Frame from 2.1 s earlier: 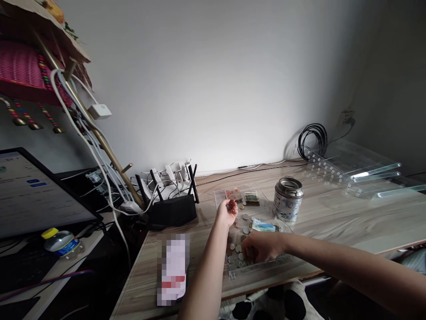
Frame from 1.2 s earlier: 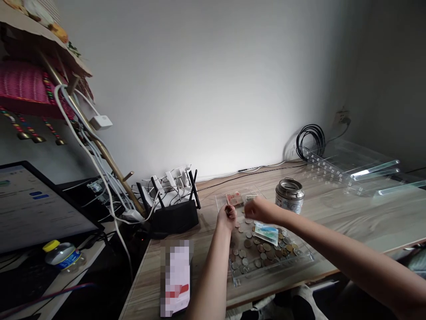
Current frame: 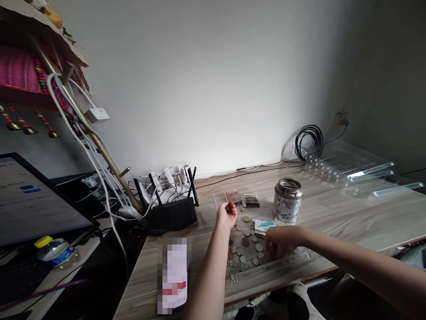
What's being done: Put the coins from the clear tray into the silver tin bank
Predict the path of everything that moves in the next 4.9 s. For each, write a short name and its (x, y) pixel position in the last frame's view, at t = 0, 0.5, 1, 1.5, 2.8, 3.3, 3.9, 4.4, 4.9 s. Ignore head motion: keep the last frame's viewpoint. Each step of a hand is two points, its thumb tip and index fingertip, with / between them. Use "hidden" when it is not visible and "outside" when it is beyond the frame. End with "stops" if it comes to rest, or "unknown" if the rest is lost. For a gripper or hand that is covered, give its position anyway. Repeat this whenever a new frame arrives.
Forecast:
handful of coins: (229, 208) (235, 211) (233, 209) (238, 210) (241, 208) (242, 212) stops
left hand: (230, 203)/(230, 203) (237, 205)/(238, 203) (232, 204)/(233, 201) (241, 204)/(242, 201) (243, 205)/(244, 202) (245, 203)/(246, 204) (244, 201)/(247, 203) (245, 208)/(249, 204) (250, 205)/(251, 202)
right hand: (282, 258)/(279, 261) (237, 204)/(236, 205) (272, 181)/(269, 181) (268, 184)/(264, 184) (280, 179)/(275, 175) (249, 209)/(245, 210) (251, 203)/(250, 207) (293, 183)/(292, 185) (252, 205)/(250, 206)

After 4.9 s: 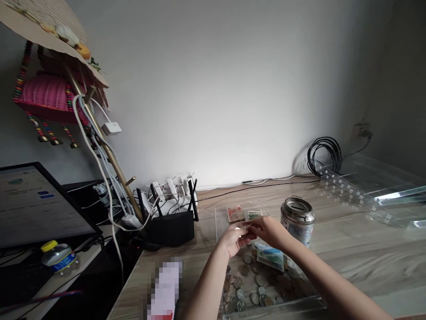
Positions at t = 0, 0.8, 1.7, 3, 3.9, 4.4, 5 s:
handful of coins: (242, 235) (239, 233) (242, 237) (242, 236) (240, 233) (234, 232) hidden
left hand: (249, 228)/(252, 223) (242, 230)/(246, 223) (246, 230)/(249, 226) (246, 229)/(250, 224) (243, 224)/(246, 224) (230, 219)/(238, 221) (235, 213)/(256, 219)
right hand: (252, 228)/(250, 228) (303, 204)/(297, 204) (296, 200)/(295, 200) (300, 203)/(299, 202) (250, 232)/(246, 234) (298, 202)/(295, 200) (247, 236)/(243, 235)

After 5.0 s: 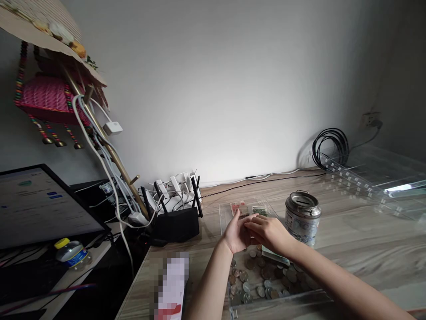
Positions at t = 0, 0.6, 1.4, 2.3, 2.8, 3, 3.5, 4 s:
left hand: (239, 208)/(259, 213) (237, 212)/(244, 212) (241, 214)/(245, 214) (242, 216)/(246, 216) (243, 216)/(247, 216) (244, 217)/(248, 217) (247, 218)/(252, 220) (242, 215)/(240, 222)
right hand: (251, 230)/(247, 230) (306, 197)/(303, 198) (278, 253)/(268, 249) (299, 284)/(299, 285) (316, 280)/(300, 276) (315, 280)/(307, 282) (304, 279)/(298, 277) (282, 255)/(274, 245)

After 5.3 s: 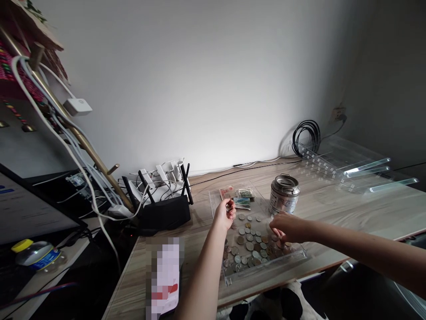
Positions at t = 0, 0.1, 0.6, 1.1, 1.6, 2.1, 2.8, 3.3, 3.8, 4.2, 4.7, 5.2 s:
right hand: (284, 240)/(279, 238) (281, 240)/(274, 236) (278, 240)/(275, 237) (288, 251)/(280, 245) (284, 252)/(274, 247) (287, 254)/(275, 250) (285, 246)/(273, 238) (285, 245)/(276, 242) (285, 250)/(278, 245) (287, 254)/(279, 254) (280, 250)/(275, 247) (235, 203)/(235, 207)

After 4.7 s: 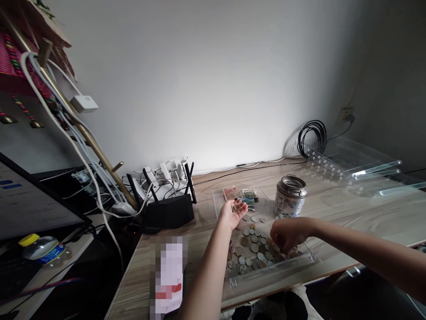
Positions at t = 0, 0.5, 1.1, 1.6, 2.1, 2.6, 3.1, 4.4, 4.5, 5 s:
left hand: (235, 199)/(239, 200) (238, 202)/(240, 200) (242, 205)/(245, 203) (245, 203)/(246, 202) (249, 203)/(247, 197) (243, 205)/(245, 201) (248, 205)/(248, 200) (242, 201)/(245, 200) (244, 203)/(247, 202) (247, 209)/(250, 203)
right hand: (287, 252)/(281, 249) (239, 203)/(240, 207) (254, 195)/(249, 197) (296, 181)/(293, 182) (253, 204)/(252, 205) (296, 181)/(295, 181) (253, 202)/(254, 204) (251, 208)/(250, 210) (251, 206)/(250, 208) (296, 180)/(294, 183)

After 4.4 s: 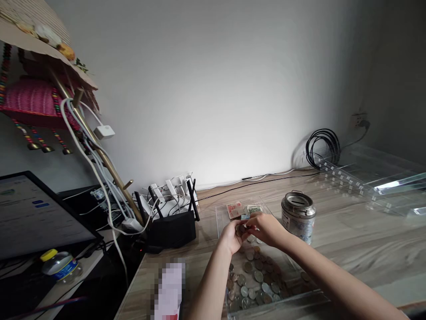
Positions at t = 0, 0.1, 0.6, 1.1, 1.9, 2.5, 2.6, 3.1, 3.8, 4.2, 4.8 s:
handful of coins: (241, 229) (243, 231) (242, 233) (244, 238) (238, 228) (243, 233) (243, 234) (241, 230) (240, 228) (241, 230) (232, 224)
left hand: (243, 221)/(246, 220) (245, 222)/(248, 222) (248, 230)/(251, 224) (253, 227)/(255, 230) (240, 223)/(243, 217) (248, 225)/(251, 219) (249, 224)/(251, 219) (247, 223)/(251, 220) (242, 217)/(248, 219) (245, 225)/(249, 220) (227, 213)/(235, 213)
right hand: (252, 229)/(251, 232) (252, 227)/(252, 229) (300, 198)/(299, 201) (254, 224)/(253, 228) (304, 199)/(298, 200) (251, 227)/(249, 227) (252, 226)/(251, 227) (281, 195)/(276, 192) (262, 212)/(258, 212) (265, 206)/(260, 205) (295, 191)/(291, 188)

